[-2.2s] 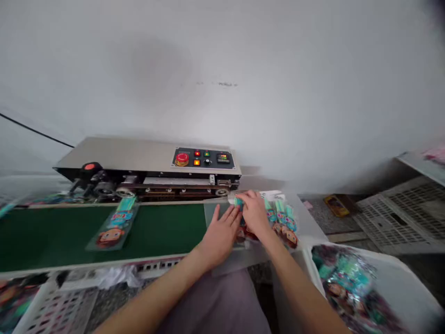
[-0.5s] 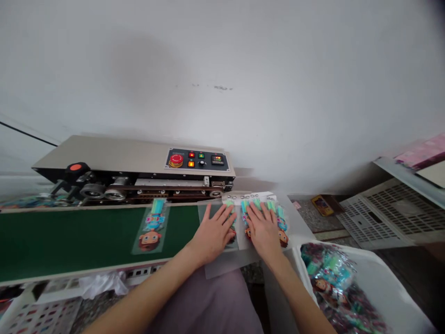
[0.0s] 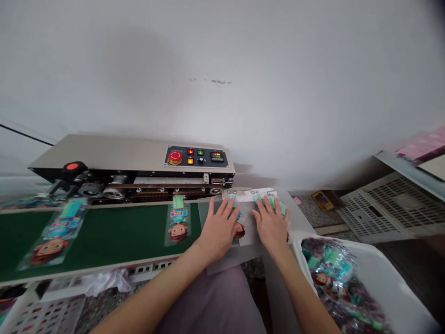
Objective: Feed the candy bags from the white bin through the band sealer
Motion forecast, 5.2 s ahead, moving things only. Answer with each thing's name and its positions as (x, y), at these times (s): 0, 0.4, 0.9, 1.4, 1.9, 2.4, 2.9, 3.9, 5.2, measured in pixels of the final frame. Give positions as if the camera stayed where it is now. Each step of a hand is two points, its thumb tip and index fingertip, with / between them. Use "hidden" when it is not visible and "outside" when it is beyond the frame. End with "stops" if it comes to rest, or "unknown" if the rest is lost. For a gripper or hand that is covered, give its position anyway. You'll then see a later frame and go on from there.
blue candy bag, brown-haired figure: (235, 219) (204, 221) (129, 227) (129, 227) hidden hidden hidden hidden hidden
green candy bag, brown-haired figure: hidden (233, 216) (231, 220) (171, 223) (171, 223) (171, 223) hidden hidden hidden
blue candy bag, brown-haired figure: hidden hidden hidden (237, 219) (237, 220) (208, 219) (132, 228) hidden hidden
green candy bag, brown-haired figure: hidden hidden hidden hidden (246, 220) (229, 217) (218, 221) hidden hidden
green candy bag, brown-haired figure: hidden hidden hidden hidden hidden (253, 214) (233, 218) (177, 229) hidden
left hand: (237, 223)/(237, 208) (211, 223)/(212, 208) (229, 223)/(235, 208) (231, 227)/(239, 211) (233, 229)/(241, 212) (211, 221)/(218, 208) (220, 228)/(223, 211) (219, 260)/(220, 236) outside
right hand: (256, 211)/(257, 200) (225, 216)/(231, 200) (248, 219)/(245, 206) (246, 219)/(244, 206) (249, 223)/(243, 210) (234, 225)/(229, 208) (233, 218)/(229, 204) (259, 296)/(248, 273) outside

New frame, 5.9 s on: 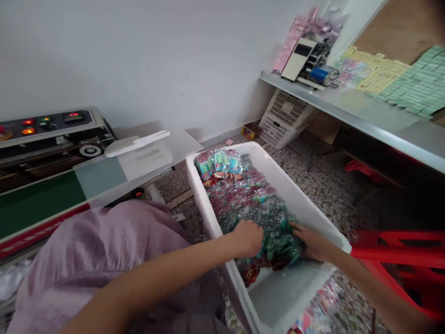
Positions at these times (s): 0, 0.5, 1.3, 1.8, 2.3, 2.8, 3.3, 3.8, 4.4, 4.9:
bunch of candy bags: (282, 246) (285, 247) (294, 243) (307, 225) (229, 177) (223, 184) stops
left hand: (262, 247)/(259, 236) (277, 259)/(272, 239) (282, 239)/(284, 234) (296, 220)/(293, 220) (218, 174)/(218, 179) (200, 177)/(201, 163) (195, 193)/(201, 187) (193, 197)/(199, 192) (248, 224)/(248, 228) (247, 225)/(246, 229)

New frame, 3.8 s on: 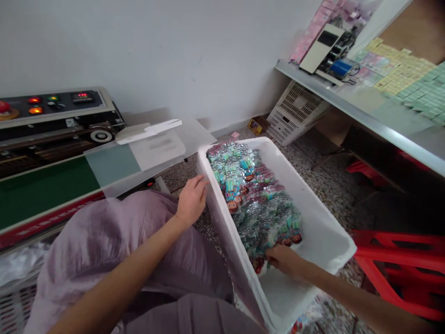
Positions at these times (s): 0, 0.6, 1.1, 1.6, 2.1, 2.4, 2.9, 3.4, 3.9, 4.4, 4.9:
bunch of mermaid candy bags: hidden (262, 238) (260, 241) (260, 240) (264, 216) (262, 205) (250, 192) (211, 197) (123, 170) (118, 150) (146, 150)
blue mermaid candy bag: hidden hidden hidden hidden hidden hidden (256, 258) (262, 260) (168, 159) (152, 144) hidden
left hand: (207, 190)/(213, 186) (260, 220)/(259, 223) (258, 220)/(257, 224) (260, 221)/(259, 225) (269, 193)/(272, 200) (271, 213)/(264, 202) (259, 202)/(247, 192) (214, 203)/(212, 195) (123, 171)/(126, 166) (119, 150)/(119, 149) (140, 140)/(136, 136)
right hand: (270, 262)/(270, 266) (268, 253)/(262, 241) (273, 256)/(264, 240) (274, 246)/(271, 247) (272, 207)/(275, 205) (262, 194)/(266, 190) (261, 267)/(256, 265) (256, 263)/(266, 265) (172, 152)/(174, 151) (146, 129)/(158, 136) (151, 145)/(148, 133)

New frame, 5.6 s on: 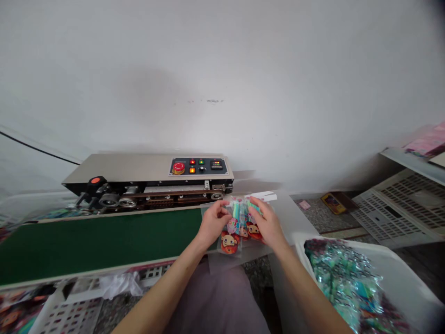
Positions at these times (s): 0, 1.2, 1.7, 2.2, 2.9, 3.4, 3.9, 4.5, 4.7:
blue mermaid candy bag: (232, 229) (227, 225) (187, 224) (187, 224) hidden hidden hidden hidden hidden
green mermaid candy bag: hidden hidden (240, 221) (232, 221) (163, 229) (163, 229) hidden hidden hidden
blue candy bag, brown-haired figure: hidden hidden hidden (230, 210) (226, 212) (217, 214) (70, 218) stops
green mermaid candy bag: hidden hidden hidden hidden hidden hidden (236, 224) (180, 226) (180, 226)
left hand: (230, 217)/(230, 206) (234, 232)/(237, 215) (224, 221)/(228, 211) (237, 229)/(240, 214) (238, 233)/(239, 214) (220, 230)/(220, 214) (242, 226)/(242, 210) (239, 227)/(240, 212) (241, 230)/(242, 214)
right hand: (250, 207)/(247, 199) (248, 219)/(245, 211) (242, 223)/(240, 210) (247, 225)/(243, 212) (245, 225)/(244, 213) (227, 227)/(228, 214) (253, 226)/(247, 216) stops

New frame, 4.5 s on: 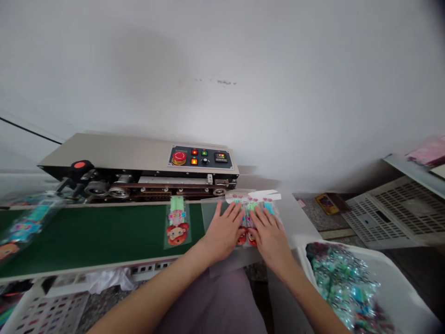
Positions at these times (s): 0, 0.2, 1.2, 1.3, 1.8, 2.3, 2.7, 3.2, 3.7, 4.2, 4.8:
blue mermaid candy bag: (239, 225) (239, 224) (218, 222) (204, 221) (125, 228) (125, 228) hidden hidden hidden hidden hidden
green mermaid candy bag: hidden hidden (239, 222) (234, 222) (220, 220) (144, 227) (144, 227) hidden hidden hidden hidden
green candy bag, brown-haired figure: hidden hidden hidden hidden (245, 219) (244, 224) (241, 225) (228, 221) (165, 222) (165, 222) hidden
blue mermaid candy bag: (274, 222) (274, 221) (276, 224) (274, 224) (275, 224) (269, 223) (271, 218) (260, 221) (233, 219) (225, 219) (161, 242)
left hand: (242, 226)/(243, 211) (244, 230)/(245, 212) (219, 224)/(223, 207) (216, 221)/(217, 206) (223, 225)/(224, 209) (252, 233)/(251, 217) (245, 234)/(246, 218) (230, 228)/(234, 214) (213, 292)/(227, 272) (208, 300)/(218, 281) outside/(265, 330)
right hand: (253, 225)/(250, 212) (254, 225)/(250, 211) (242, 226)/(239, 211) (238, 224)/(236, 209) (239, 220)/(243, 207) (270, 227)/(267, 213) (243, 203)/(232, 202) (260, 230)/(260, 213) (231, 227)/(230, 210) (224, 226)/(223, 209) (361, 333)/(344, 319)

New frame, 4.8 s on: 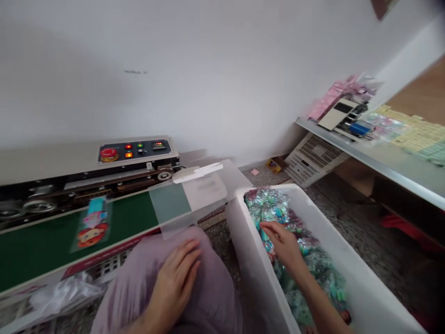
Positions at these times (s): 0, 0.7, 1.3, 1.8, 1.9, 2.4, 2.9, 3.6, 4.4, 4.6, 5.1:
bunch of green candy bags: (270, 232) (272, 234) (275, 237) (285, 235) (290, 234) (292, 228) (225, 190) (197, 185) (209, 188) (207, 188) (204, 189)
left hand: (195, 262)/(202, 251) (246, 270)/(255, 267) (242, 276)/(250, 272) (249, 268)/(256, 266) (257, 260)/(265, 256) (290, 240)/(274, 204) (227, 196)/(221, 184) (197, 186)/(194, 181) (181, 189)/(174, 174) (178, 191)/(182, 180) (175, 202)/(173, 190)
right hand: (265, 229)/(260, 227) (264, 229)/(268, 221) (268, 239)/(267, 224) (289, 232)/(287, 220) (293, 230)/(291, 218) (294, 224)/(293, 210) (228, 193)/(226, 175) (201, 191)/(201, 174) (211, 181)/(214, 170) (211, 180)/(217, 165) (190, 193)/(187, 184)

